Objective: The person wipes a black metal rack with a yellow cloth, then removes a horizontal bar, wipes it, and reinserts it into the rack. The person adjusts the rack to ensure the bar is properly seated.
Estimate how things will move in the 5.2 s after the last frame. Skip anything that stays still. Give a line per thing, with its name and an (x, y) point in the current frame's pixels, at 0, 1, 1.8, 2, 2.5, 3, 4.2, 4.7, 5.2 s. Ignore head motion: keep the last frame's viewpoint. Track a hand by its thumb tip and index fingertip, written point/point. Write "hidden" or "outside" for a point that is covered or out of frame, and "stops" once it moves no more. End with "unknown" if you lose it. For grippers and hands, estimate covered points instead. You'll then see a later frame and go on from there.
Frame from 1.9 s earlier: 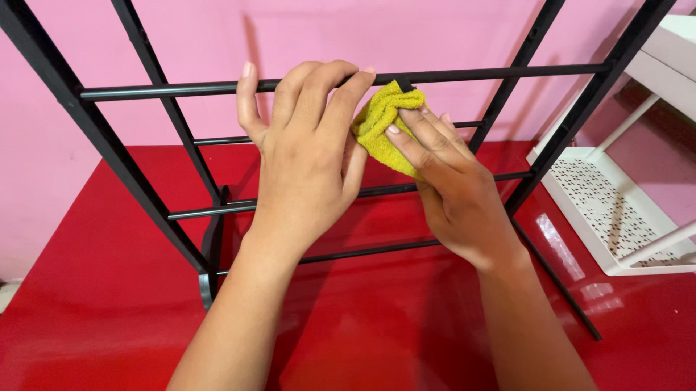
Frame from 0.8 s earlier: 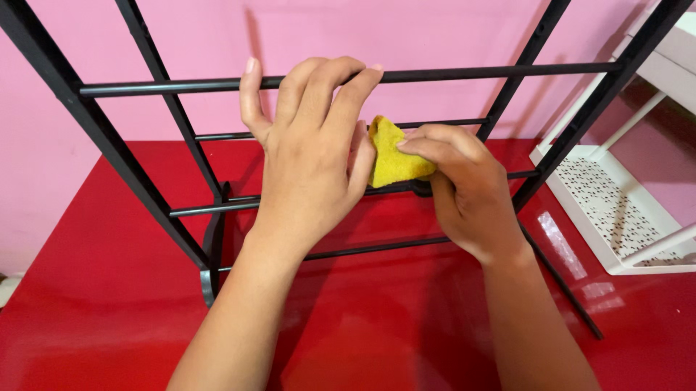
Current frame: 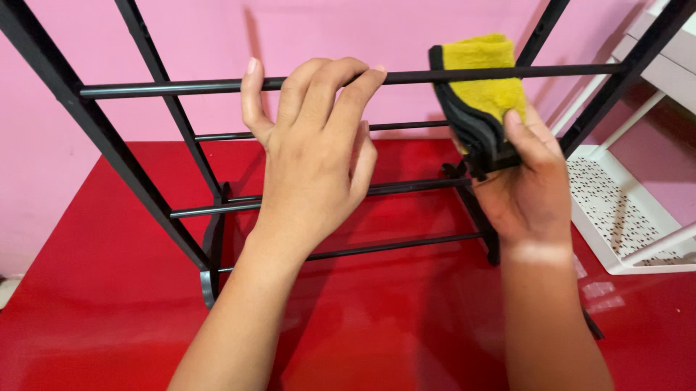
yellow cloth with dark edging: (478, 100) (476, 100) (465, 112) (488, 109) (570, 101) (511, 115) (506, 69) (455, 77) (417, 76)
left hand: (357, 128)/(375, 83) (361, 130)/(377, 86) (359, 129)/(378, 86) (360, 130)/(379, 85) (358, 134)/(380, 87) (361, 131)/(377, 82) (362, 130)/(377, 78) (364, 130)/(376, 77) (378, 128)/(404, 68)
right hand: (511, 107)/(488, 66) (504, 117)/(485, 74) (495, 123)/(472, 84) (525, 123)/(497, 88) (593, 109)/(579, 80) (494, 135)/(552, 81) (459, 141)/(487, 77) (453, 147)/(431, 99) (419, 163)/(421, 106)

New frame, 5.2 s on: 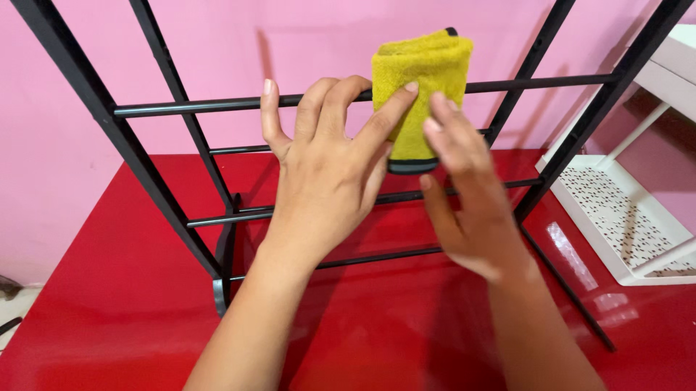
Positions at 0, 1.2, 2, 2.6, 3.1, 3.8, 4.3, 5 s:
yellow cloth with dark edging: (421, 98) (429, 98) (352, 100) (405, 157) (377, 120) (391, 104) (392, 101) (408, 111)
black metal rack: (377, 172) (381, 174) (382, 175) (368, 178) (370, 178) (365, 176) stops
left hand: (384, 145)/(409, 91) (421, 124)/(405, 89) (343, 116)/(346, 82) (408, 166)/(385, 129) (357, 117)/(361, 124) (388, 130)/(375, 95) (379, 122)/(372, 84) (401, 132)/(384, 91)
right hand: (424, 177)/(424, 125) (467, 153)/(479, 87) (462, 154)/(483, 88) (471, 147)/(487, 82) (469, 149)/(485, 93) (469, 141)/(485, 90) (471, 147)/(483, 92) (474, 140)/(476, 88)

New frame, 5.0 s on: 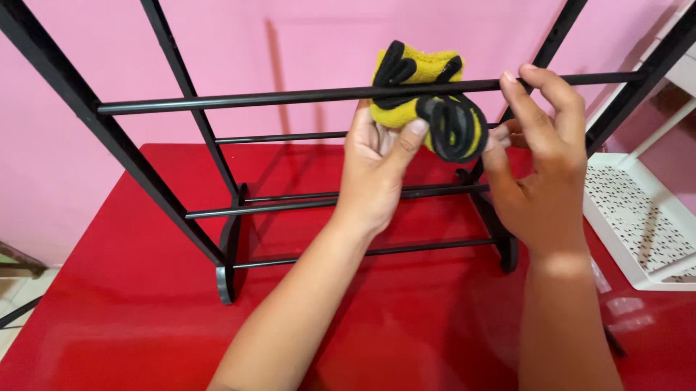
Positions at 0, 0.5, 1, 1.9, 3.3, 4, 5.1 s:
yellow cloth with dark edging: (428, 100) (480, 143) (480, 136) (455, 158) (459, 150) (466, 156) (502, 140)
left hand: (421, 122)/(404, 77) (471, 155)/(469, 110) (468, 169)/(476, 101) (452, 180)/(445, 88) (448, 181)/(452, 127) (433, 198)/(451, 114) (145, 95)/(135, 75)
right hand: (497, 133)/(503, 78) (488, 135)/(513, 82) (538, 139)/(530, 117) (477, 152)/(489, 104) (458, 169)/(470, 113) (468, 195)/(494, 94) (494, 159)/(577, 93)

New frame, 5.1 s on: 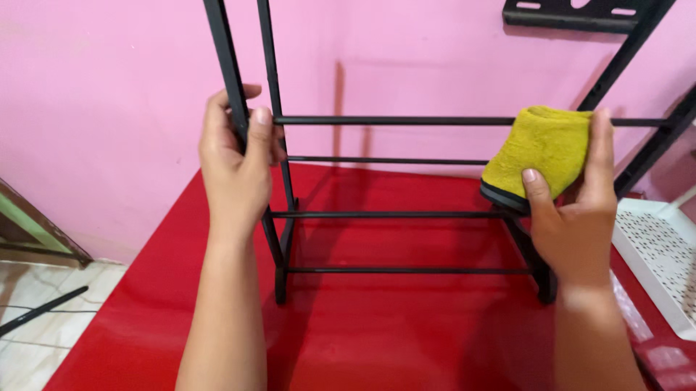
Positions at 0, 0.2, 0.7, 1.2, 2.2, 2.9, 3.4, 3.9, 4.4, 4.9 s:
yellow cloth with dark edging: (537, 155) (541, 167) (574, 155) (489, 134) (466, 152) (448, 159) (485, 155) (482, 157) (565, 165) (459, 178)
black metal rack: (430, 185) (425, 188) (434, 186) (451, 195) (453, 199) (448, 202) (448, 202) (448, 203) (448, 199) (454, 206)
left hand: (265, 106)/(258, 92) (261, 109)/(249, 98) (299, 132)/(279, 113) (325, 146)/(314, 120) (324, 147)/(312, 126) (330, 149)/(316, 125) (334, 148)/(319, 126) (332, 147)/(318, 124) (332, 148)/(317, 126) (336, 153)/(321, 130)
right hand: (530, 172)/(602, 116) (533, 182)/(606, 117) (568, 171)/(597, 143) (474, 159)/(497, 118) (472, 176)/(477, 133) (460, 188)/(453, 144) (485, 178)/(499, 135) (489, 177)/(492, 133) (556, 166)/(597, 136) (466, 184)/(453, 150)

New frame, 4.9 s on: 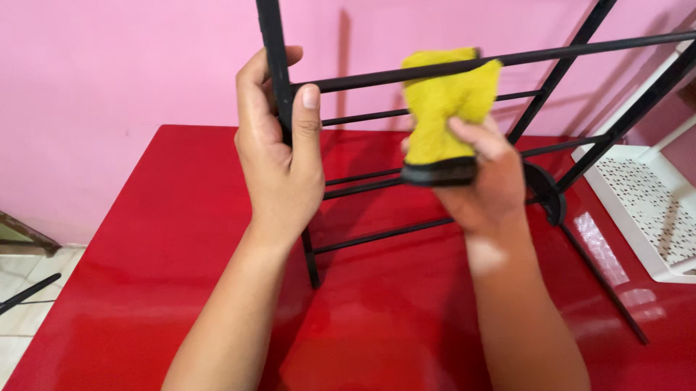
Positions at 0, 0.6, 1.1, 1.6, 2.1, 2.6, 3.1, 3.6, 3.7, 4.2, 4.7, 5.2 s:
yellow cloth with dark edging: (448, 114) (482, 100) (433, 136) (505, 84) (446, 95) (412, 104) (451, 95) (530, 72) (529, 65) (482, 78) (424, 111) (417, 110)
black metal rack: (446, 143) (456, 145) (459, 147) (463, 151) (453, 147) stops
left hand: (308, 87)/(287, 59) (322, 94)/(294, 61) (311, 87)/(284, 54) (309, 85)/(294, 55) (310, 83)/(289, 49) (302, 87)/(288, 48) (297, 82)/(284, 44) (304, 86)/(293, 48) (307, 86)/(293, 48) (309, 86)/(295, 47) (309, 86)/(292, 45) (330, 121)/(330, 99)
right hand: (457, 120)/(441, 83) (479, 116)/(473, 61) (438, 148)/(422, 108) (492, 110)/(513, 41) (442, 107)/(445, 77) (421, 126)/(410, 96) (446, 111)/(439, 96) (528, 97)/(522, 72) (526, 98)/(524, 69) (496, 90)/(528, 47) (512, 104)/(448, 69) (442, 127)/(423, 78)

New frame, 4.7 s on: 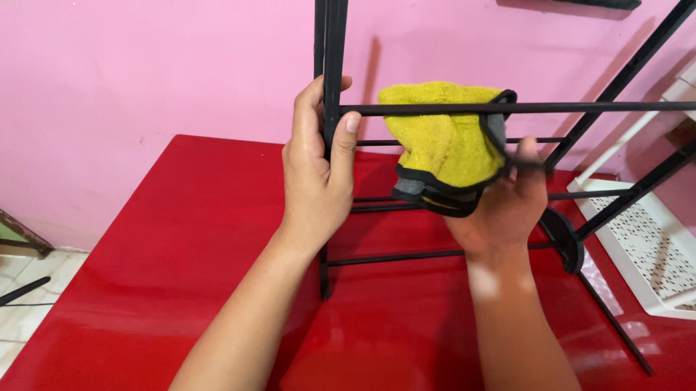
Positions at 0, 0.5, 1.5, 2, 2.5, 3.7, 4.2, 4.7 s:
yellow cloth with dark edging: (449, 144) (442, 143) (445, 128) (428, 124) (444, 128) (427, 128) (416, 130) (364, 132)
black metal rack: (470, 172) (472, 173) (463, 174) (461, 175) (461, 175) (465, 173) (460, 178) (450, 177)
left hand: (354, 117)/(341, 81) (371, 147)/(375, 129) (368, 144)/(379, 123) (393, 147)/(404, 98) (404, 164)/(421, 131) (353, 130)/(353, 90) (356, 134)/(356, 102) (319, 137)/(322, 98)
right hand: (529, 144)/(473, 111) (465, 159)/(449, 116) (458, 145)/(439, 112) (436, 168)/(429, 119) (445, 154)/(435, 120) (434, 153)/(432, 136) (454, 142)/(472, 115) (369, 132)/(370, 97)

